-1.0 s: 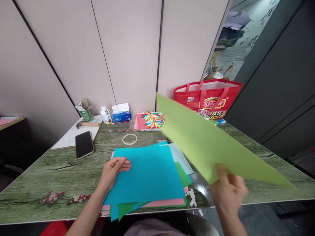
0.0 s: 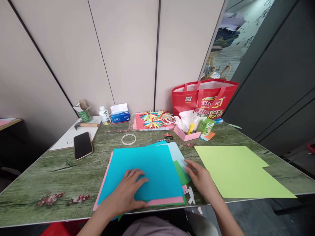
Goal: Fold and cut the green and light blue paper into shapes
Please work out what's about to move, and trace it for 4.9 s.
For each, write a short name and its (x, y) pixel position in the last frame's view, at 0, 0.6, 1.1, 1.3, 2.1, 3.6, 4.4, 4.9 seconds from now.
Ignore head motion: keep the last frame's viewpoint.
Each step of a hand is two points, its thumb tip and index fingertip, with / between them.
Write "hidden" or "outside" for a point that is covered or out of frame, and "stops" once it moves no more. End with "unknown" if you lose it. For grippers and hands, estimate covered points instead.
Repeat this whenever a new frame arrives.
stack of teal, green and pink sheets: (143, 176) (142, 176) (143, 177) (143, 177) (126, 160) (131, 174) (123, 176) (128, 173)
bunch of pink, teal and green paper offcuts: (181, 174) (181, 174) (181, 174) (181, 174) (148, 174) (159, 174) (153, 117) (137, 126)
left hand: (146, 208)/(150, 183) (145, 198)/(147, 185) (148, 206)/(151, 188) (147, 202)/(149, 189) (112, 169)/(107, 155) (152, 190)/(150, 173) (127, 174)/(130, 161) (144, 188)/(144, 168)
right hand: (189, 168)/(185, 162) (180, 168)/(177, 166) (181, 168)/(179, 164) (180, 169)/(178, 164) (178, 174)/(175, 168) (157, 180)/(160, 178) (162, 123)/(162, 123) (155, 126)/(154, 126)

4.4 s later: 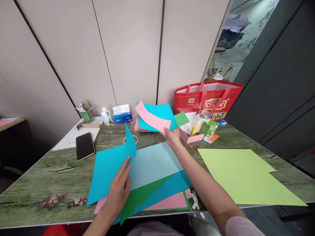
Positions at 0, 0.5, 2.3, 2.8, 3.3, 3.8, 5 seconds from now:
stack of teal, green and pink sheets: (125, 178) (130, 175) (129, 178) (130, 179) (138, 178) (139, 177) (143, 178)
bunch of pink, teal and green paper offcuts: (157, 118) (140, 128) (133, 135) stops
light blue paper sheet: (154, 163) (154, 163) (148, 129) (147, 134) stops
green paper with scalloped edge: (140, 195) (140, 195) (140, 195) (144, 178) (161, 121) (149, 126) (149, 126)
left hand: (129, 176)/(133, 163) (146, 191)/(146, 170) (120, 176)/(117, 164) (120, 176)/(113, 164) (123, 175)/(114, 164) (121, 177)/(118, 166) (151, 200)/(159, 181)
right hand: (164, 125)/(164, 124) (157, 127)/(156, 127) (171, 132)/(171, 131) (169, 168)/(171, 162) (180, 127)/(180, 125) (166, 137)/(167, 133) (175, 165)/(173, 154)

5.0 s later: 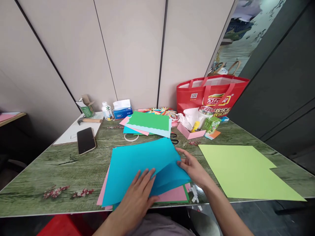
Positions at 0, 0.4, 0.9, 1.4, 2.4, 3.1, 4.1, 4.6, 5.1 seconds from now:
stack of teal, green and pink sheets: (144, 172) (146, 171) (145, 171) (145, 173) (146, 171) (144, 172) (143, 171) (133, 170) (126, 129)
left hand: (152, 192)/(160, 175) (129, 174)/(142, 161) (142, 184)/(144, 168) (141, 178)/(141, 186) (133, 171)/(130, 178) (134, 179)/(141, 166) (136, 179)/(139, 162) (146, 187)/(147, 176) (107, 145)/(104, 139)
right hand: (175, 159)/(173, 149) (181, 161)/(181, 153) (182, 167)/(182, 162) (182, 157)/(178, 151) (179, 160)/(175, 166) (186, 155)/(181, 155) (182, 156)/(179, 151) (183, 150)/(170, 147) (164, 141)/(165, 126)

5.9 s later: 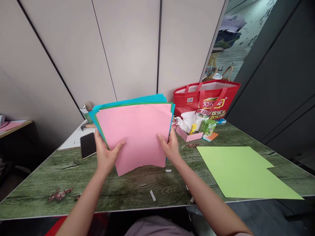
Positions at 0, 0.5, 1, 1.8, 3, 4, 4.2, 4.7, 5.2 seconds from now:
stack of teal, green and pink sheets: (137, 135) (137, 139) (136, 136) (131, 147) (131, 154) (130, 151) (127, 147) (181, 92) (182, 97)
left hand: (126, 140)/(102, 123) (123, 144)/(108, 133) (119, 147)/(120, 147) (118, 148)/(119, 147) (118, 150)/(118, 149) (116, 149)/(114, 144) (113, 147)/(113, 143) (175, 198)/(174, 173) (187, 193)/(193, 182)
right hand: (159, 134)/(163, 123) (160, 143)/(166, 130) (157, 146)/(158, 137) (154, 153)/(151, 150) (153, 151)/(151, 150) (155, 151)/(153, 153) (154, 152)/(152, 152) (202, 121)/(203, 119) (208, 123)/(207, 122)

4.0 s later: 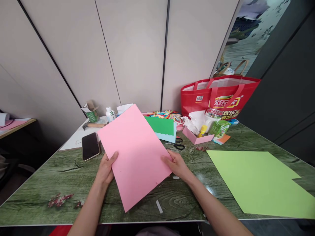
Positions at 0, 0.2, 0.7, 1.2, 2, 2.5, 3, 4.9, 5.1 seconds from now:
lime green paper sheet: (264, 183) (264, 183) (264, 183) (264, 183) (264, 183) (264, 183) (259, 181) (108, 185) (106, 180)
stack of teal, green and pink sheets: (134, 156) (131, 151) (203, 88) (202, 95) (124, 180) (79, 174) stops
left hand: (119, 152)/(116, 146) (115, 151)/(115, 146) (184, 210)/(183, 180) (199, 207)/(205, 193) outside (152, 160)/(158, 152) (154, 160)/(160, 153) (102, 118)/(107, 114) (151, 144)/(156, 141)
right hand: (161, 156)/(159, 158) (161, 157)/(158, 156) (222, 125)/(223, 122) (230, 128)/(227, 126) (154, 161)/(156, 163) (145, 151)/(146, 155) (208, 162)/(207, 156) (139, 204)/(141, 202) (141, 209)/(137, 208)

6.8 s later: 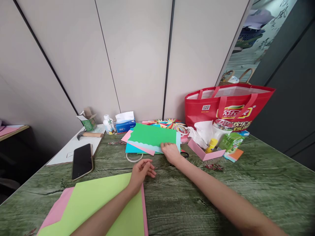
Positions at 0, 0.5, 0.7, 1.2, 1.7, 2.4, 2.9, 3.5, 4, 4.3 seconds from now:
green paper with scalloped edge: (154, 136) (150, 157) (154, 159) (157, 166) (158, 158) (162, 163) (161, 159) (182, 169) (195, 191) (197, 195)
left hand: (152, 161)/(152, 161) (151, 159)/(147, 154) (150, 159)/(148, 153) (148, 161)/(146, 155) (153, 167)/(154, 157) (156, 170)/(155, 158) (153, 160)/(152, 160) (150, 155)/(153, 150) (157, 162)/(158, 158) (155, 162)/(156, 158)
right hand: (162, 152)/(163, 147) (170, 167)/(162, 169) (180, 164)/(172, 164) (176, 176)/(173, 175) (177, 167)/(180, 168) (177, 163)/(179, 157) (179, 164)/(179, 156) (177, 202)/(172, 206) (168, 209)/(173, 210) (169, 196)/(177, 190)

